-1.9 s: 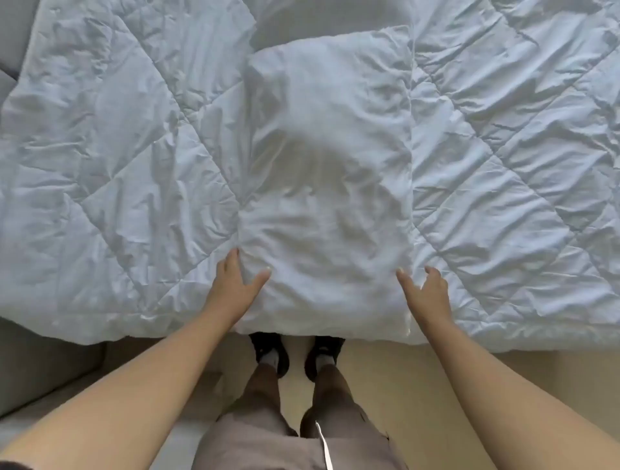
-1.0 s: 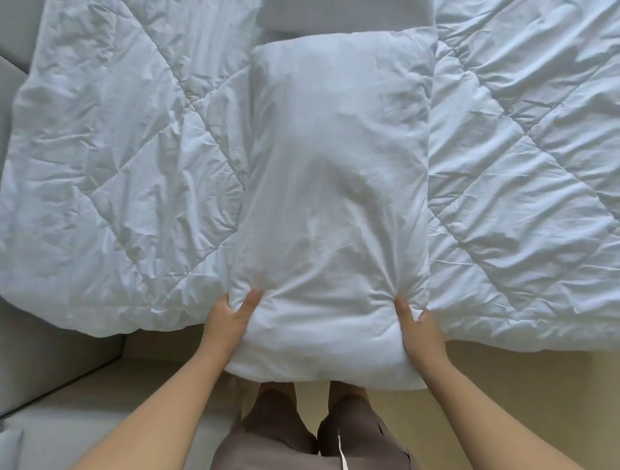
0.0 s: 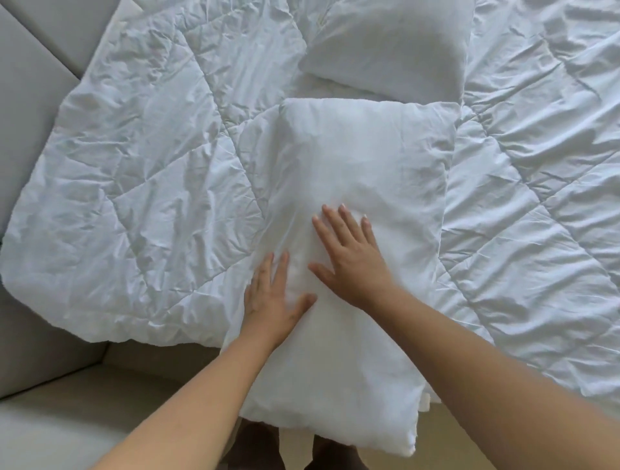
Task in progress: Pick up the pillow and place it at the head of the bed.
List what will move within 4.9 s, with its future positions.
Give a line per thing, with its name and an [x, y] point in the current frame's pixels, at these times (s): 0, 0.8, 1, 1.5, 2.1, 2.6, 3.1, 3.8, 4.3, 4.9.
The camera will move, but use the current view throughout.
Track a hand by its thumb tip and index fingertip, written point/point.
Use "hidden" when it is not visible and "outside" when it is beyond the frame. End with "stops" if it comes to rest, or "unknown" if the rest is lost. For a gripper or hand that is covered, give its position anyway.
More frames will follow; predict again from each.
white pillow: [351, 257] [335, 253] [338, 255] [268, 256] outside outside outside outside outside outside
left hand: [314, 292]/[282, 250] [257, 345]/[253, 355] [262, 348]/[260, 358] [194, 380]/[189, 368] outside outside outside outside outside outside
right hand: [312, 262]/[318, 217] [275, 235]/[282, 205] [280, 229]/[292, 202] [227, 163]/[257, 120] outside outside outside outside outside outside

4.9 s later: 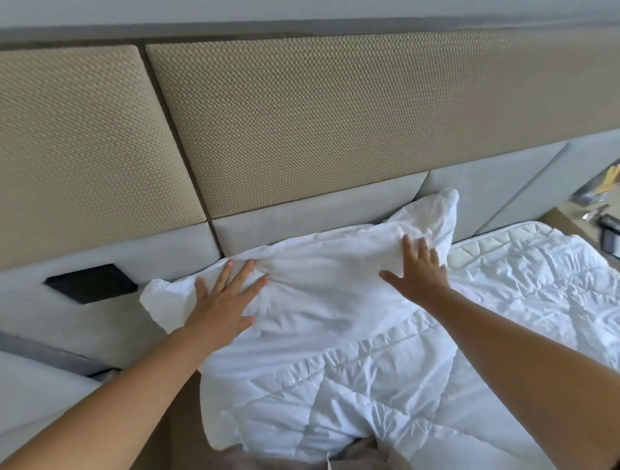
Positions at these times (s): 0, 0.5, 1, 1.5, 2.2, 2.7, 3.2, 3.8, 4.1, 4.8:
left hand: [256, 313]/[266, 271] [246, 338]/[261, 302] outside unknown
right hand: [380, 274]/[407, 236] [337, 364]/[364, 338] outside unknown

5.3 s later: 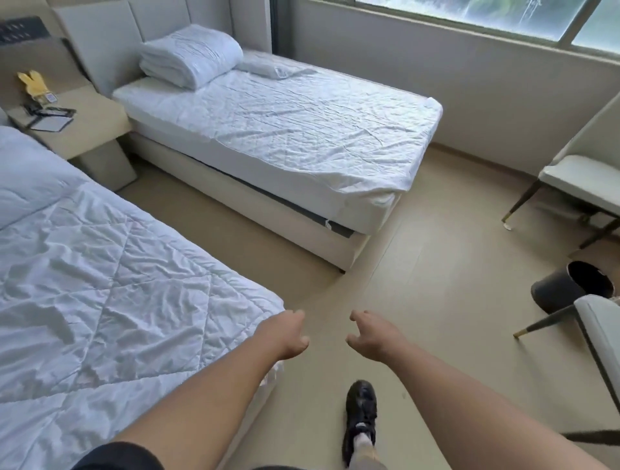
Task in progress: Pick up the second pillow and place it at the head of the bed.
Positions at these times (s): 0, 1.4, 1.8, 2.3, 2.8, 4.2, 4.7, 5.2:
white pillow: [31, 176] [31, 176] [31, 176] [31, 176] [31, 176] outside outside outside
left hand: [304, 335]/[296, 324] [209, 163]/[199, 168] [173, 136]/[163, 143] [113, 133]/[104, 141] [59, 132]/[51, 142] [14, 172]/[38, 195] [25, 176]/[53, 185] [36, 171]/[61, 184]
right hand: [349, 334]/[353, 318] [232, 150]/[229, 148] [194, 121]/[191, 122] [130, 117]/[126, 120] [70, 115]/[64, 119] outside/[1, 164] outside/[25, 163] [16, 156]/[24, 158]

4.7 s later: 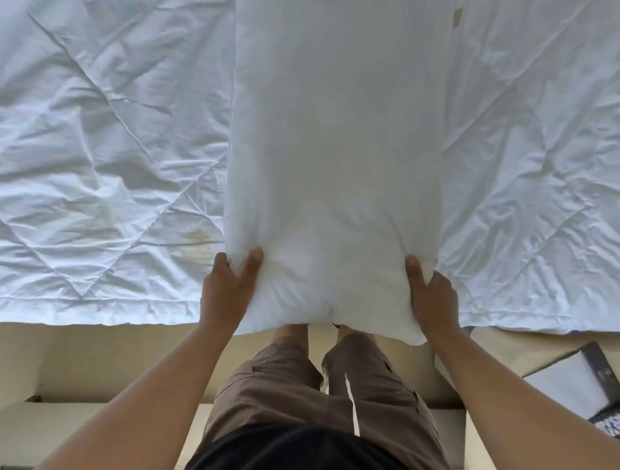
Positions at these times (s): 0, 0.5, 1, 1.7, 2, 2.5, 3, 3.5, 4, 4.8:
white pillow: [337, 150] [341, 151] [387, 166] [356, 134] [354, 125] [358, 123] [557, 155] outside outside outside
left hand: [257, 249]/[241, 270] [258, 273]/[228, 281] [455, 207]/[430, 155] [450, 148]/[435, 133] [456, 100]/[430, 88] [456, 87]/[432, 45] outside outside unknown
right hand: [414, 254]/[414, 276] [410, 278]/[427, 284] [437, 259]/[455, 230] [429, 235]/[429, 250] [429, 241]/[423, 262] [433, 245]/[427, 281] outside/[597, 335] outside outside outside

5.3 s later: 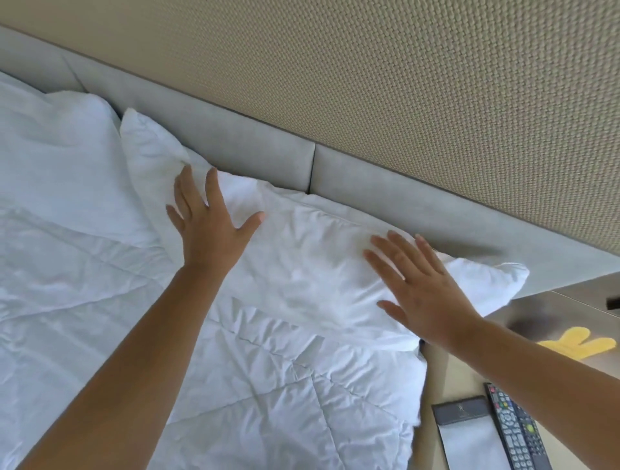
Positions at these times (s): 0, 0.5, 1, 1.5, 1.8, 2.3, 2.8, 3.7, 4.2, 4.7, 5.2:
white pillow: [305, 252] [305, 252] [305, 252] [305, 252] [305, 252] [305, 252] [305, 252] [305, 252] [314, 259] [298, 258] [265, 241]
left hand: [261, 212]/[211, 175] [271, 213]/[219, 171] [295, 304]/[235, 259] outside outside outside outside [176, 294]/[146, 254] [153, 197]/[151, 193] [166, 176]/[163, 174] [130, 165]/[125, 166]
right hand: [380, 297]/[373, 249] [387, 304]/[371, 243] [367, 330]/[365, 267] outside outside outside outside [255, 281]/[275, 227] [228, 219]/[264, 182] [241, 207]/[263, 204] [213, 184]/[234, 180]

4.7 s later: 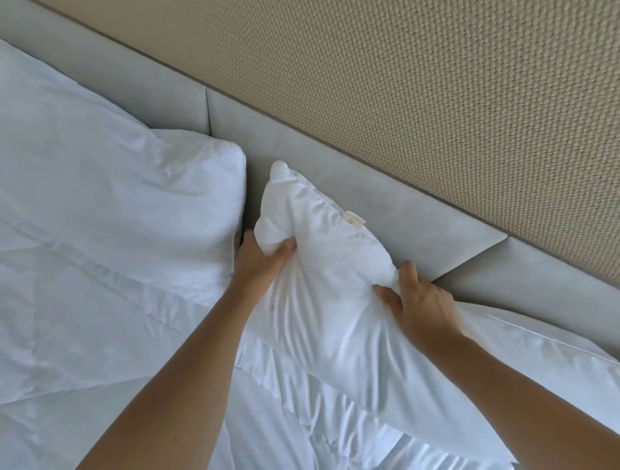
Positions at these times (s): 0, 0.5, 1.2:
white pillow: [421, 344] [390, 323] [397, 324]
left hand: [297, 241]/[271, 231] [259, 226]/[225, 216] [365, 300]/[356, 253]
right hand: [379, 285]/[405, 285] [346, 254]/[367, 251] [446, 359]/[468, 308]

